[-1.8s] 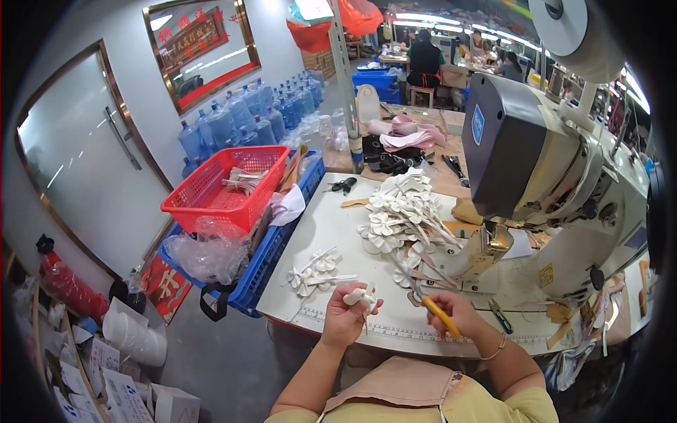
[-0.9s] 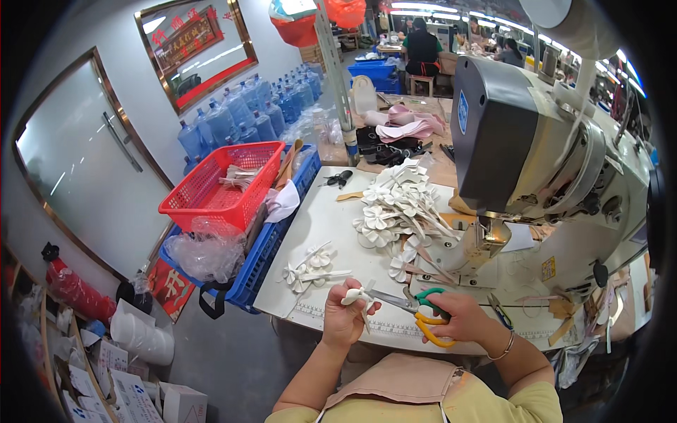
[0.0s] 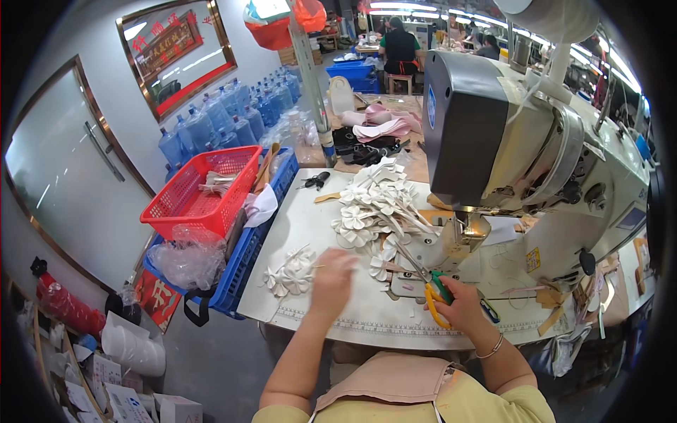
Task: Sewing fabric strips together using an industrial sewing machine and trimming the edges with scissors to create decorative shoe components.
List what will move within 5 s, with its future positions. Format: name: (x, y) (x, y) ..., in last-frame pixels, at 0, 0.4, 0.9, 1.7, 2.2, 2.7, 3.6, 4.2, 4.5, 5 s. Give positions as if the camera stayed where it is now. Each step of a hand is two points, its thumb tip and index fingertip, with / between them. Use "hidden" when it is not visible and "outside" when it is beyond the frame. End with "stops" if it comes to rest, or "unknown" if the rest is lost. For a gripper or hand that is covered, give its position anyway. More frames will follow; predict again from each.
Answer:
scissors with yellow and green handles: (427, 279) (419, 288) (403, 259) (419, 304) (410, 306) (412, 303) (430, 290) (417, 281) (414, 260) (415, 270)
white bow with strap: (381, 265) (365, 277) (375, 297) (348, 301) (352, 304) (353, 300) (308, 284) stops
white bow with strap: hidden hidden (387, 246) (387, 246) (387, 246) (387, 246) (378, 273) (372, 312) (378, 315) (362, 312)
left hand: (349, 274)/(349, 254) (362, 279)/(365, 274) (377, 306)/(377, 293) (356, 308)/(354, 295) (359, 309)/(355, 296) (355, 308)/(351, 291) (377, 285)/(384, 264) (370, 317)/(374, 308) (377, 322)/(379, 313) (368, 319)/(367, 304)
right hand: (435, 303)/(440, 281) (417, 310)/(431, 288) (385, 275)/(399, 264) (428, 331)/(427, 301) (422, 330)/(423, 300) (419, 329)/(426, 302) (427, 312)/(441, 292) (405, 300)/(416, 281) (398, 279)/(401, 272) (392, 288)/(399, 279)

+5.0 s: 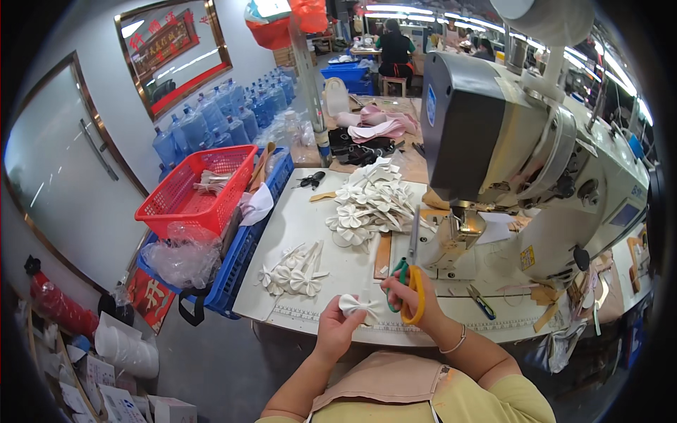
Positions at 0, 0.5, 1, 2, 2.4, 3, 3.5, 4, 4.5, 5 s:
scissors with yellow and green handles: (411, 266) (378, 284) (406, 308) (401, 315) (402, 318) (421, 297) (423, 295) (384, 233) (383, 254) (389, 293)
white bow with strap: (360, 308) (359, 308) (348, 304) (350, 305) (353, 307) (313, 279) hidden hidden hidden hidden
white bow with strap: hidden hidden hidden hidden hidden hidden (347, 230) (359, 283) (334, 275) (328, 290)
left hand: (365, 315)/(364, 300) (364, 314)/(361, 303) (353, 310)/(351, 296) (352, 311)/(351, 298) (354, 314)/(354, 301) (312, 253)/(299, 236) (347, 240)/(337, 224) (360, 291)/(357, 278) (338, 279)/(329, 270) (340, 297)/(328, 292)
right hand: (389, 284)/(395, 276) (373, 304)/(374, 298) (413, 336)/(415, 306) (404, 340)/(407, 313) (405, 342)/(409, 315) (414, 324)/(432, 298) (412, 318)/(430, 295) (369, 254)/(378, 245) (373, 277)/(380, 271) (396, 320)/(399, 290)

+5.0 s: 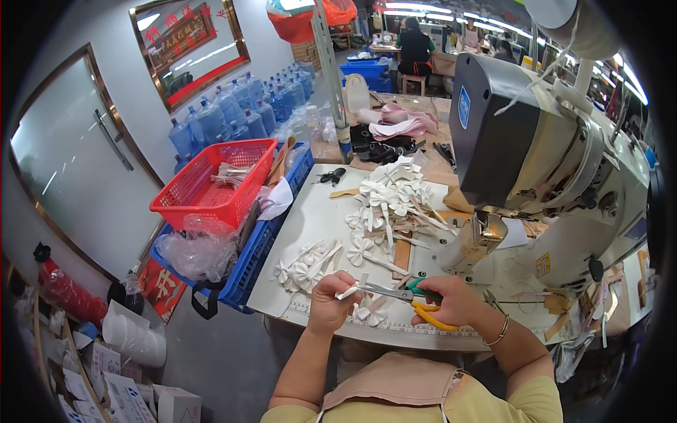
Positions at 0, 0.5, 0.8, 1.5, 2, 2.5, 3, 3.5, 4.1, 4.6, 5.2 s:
scissors with yellow and green handles: (408, 296) (410, 298) (415, 293) (414, 292) (407, 299) (428, 286) (425, 284) (433, 288) (417, 309) (420, 305) (431, 301)
white bow with strap: (349, 291) (352, 295) (352, 298) (350, 299) (348, 297) (349, 295) (312, 287) stops
white bow with strap: (370, 313) (370, 313) (370, 313) (370, 313) (370, 313) (370, 313) (374, 314) (358, 303) (360, 305) (366, 310) (359, 302)
left hand: (360, 298)/(348, 292) (363, 302)/(351, 295) (364, 304)/(354, 299) (363, 304)/(354, 299) (359, 303)/(351, 297) (350, 296)/(344, 286) (374, 323)/(369, 298) (349, 310)/(358, 305) (347, 311)/(361, 312) (352, 314)/(362, 313) (352, 308)/(356, 303)
right hand: (414, 323)/(418, 293) (415, 326)/(422, 295) (423, 319)/(432, 286) (426, 310)/(435, 285) (412, 322)/(424, 294) (416, 310)/(430, 291) (420, 304)/(437, 288) (418, 315)/(435, 290) (423, 332)/(435, 302) (433, 326)/(438, 300) (422, 328)/(435, 299)

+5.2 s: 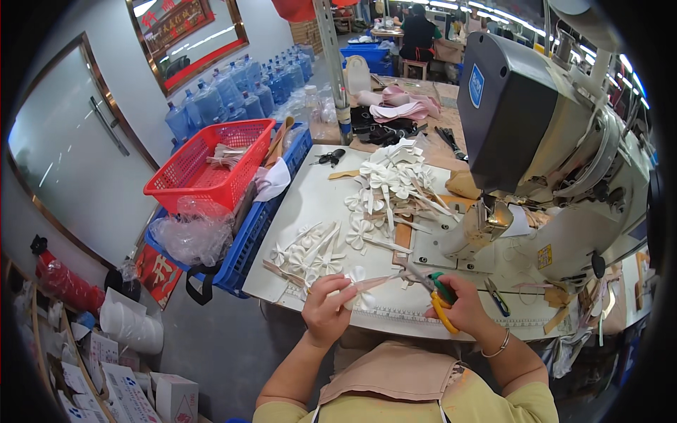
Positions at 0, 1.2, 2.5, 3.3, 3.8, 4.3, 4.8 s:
scissors with yellow and green handles: (432, 288) (391, 266) (408, 302) (404, 245) (417, 254) (418, 279) (412, 290)
white bow with strap: (359, 288) (378, 294) (357, 292) (323, 239) (330, 246) stops
white bow with strap: (360, 234) (360, 234) (360, 234) (360, 234) (388, 285) (347, 279) (356, 285)
left hand: (351, 294)/(355, 288) (381, 298)/(369, 291) (363, 297)/(349, 288) (333, 255)/(322, 223) (381, 284)/(383, 272) (357, 281)/(346, 270) (361, 285)/(352, 274)
right hand: (422, 316)/(436, 286) (382, 289)/(380, 282) (407, 326)/(416, 300) (406, 260)/(415, 247) (408, 270)/(415, 252) (421, 312)/(426, 279) (424, 322)/(422, 287)

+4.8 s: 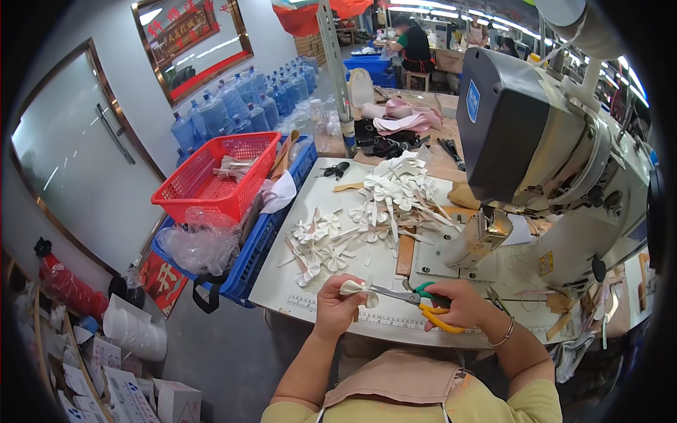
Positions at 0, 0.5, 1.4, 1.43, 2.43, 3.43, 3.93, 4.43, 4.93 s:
scissors with yellow and green handles: (415, 299) (423, 291) (428, 278) (426, 276) (416, 251) (413, 303) (411, 301) (427, 281) (428, 281)
white bow with strap: hidden hidden (358, 211) (359, 217) (386, 309) (360, 294) (361, 296) (326, 263) hidden
left hand: (365, 294)/(356, 284) (357, 292)/(349, 281) (376, 242)/(362, 225) (381, 251)/(367, 235) (387, 314)/(387, 300) (364, 298)/(350, 291) (368, 300)/(352, 295) (341, 285)/(327, 271) (377, 228)/(377, 216)
right hand: (426, 330)/(425, 296) (422, 320)/(428, 297) (419, 302)/(429, 286) (416, 297)/(426, 282) (407, 283)/(409, 270) (430, 336)/(422, 302) (428, 334)/(423, 296) (431, 310)/(432, 290) (431, 307)/(433, 286)

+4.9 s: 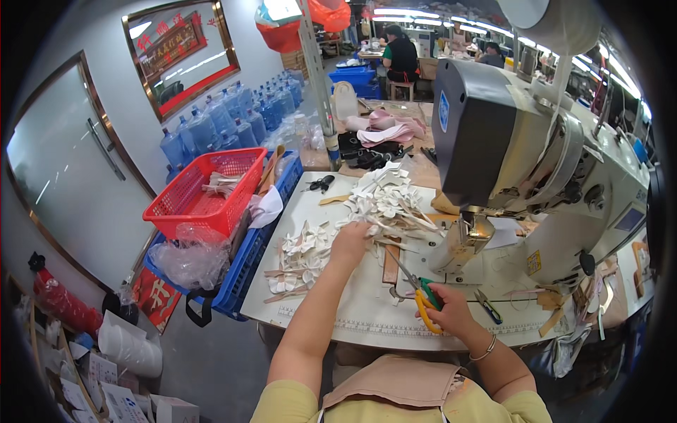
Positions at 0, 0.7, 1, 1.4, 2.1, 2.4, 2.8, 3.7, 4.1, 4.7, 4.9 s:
scissors with yellow and green handles: (418, 287) (385, 275) (418, 303) (408, 310) (422, 299) (425, 293) (423, 297) (411, 281) (404, 307) (401, 309) (426, 284)
white bow with strap: (367, 227) (375, 306) (349, 297) (352, 305) (312, 277) hidden hidden hidden hidden hidden hidden
white bow with strap: hidden hidden hidden hidden hidden hidden (364, 204) (346, 298) (346, 295) (348, 299) (339, 297)
left hand: (367, 236)/(366, 225) (375, 309)/(374, 295) (348, 304)/(338, 288) (354, 310)/(348, 305) (316, 289)/(318, 275) (338, 262)/(340, 239) (368, 228)/(368, 203) (350, 304)/(336, 288) (350, 303)/(337, 291) (353, 306)/(339, 290) (351, 305)/(343, 288)
right hand: (422, 311)/(424, 291) (377, 293)/(380, 290) (422, 323)/(417, 309) (423, 338)/(418, 313) (422, 323)/(428, 304) (421, 319)/(430, 303) (416, 321)/(429, 303) (409, 306)/(406, 297) (417, 337)/(414, 306) (411, 334)/(410, 309) (420, 309)/(424, 293)

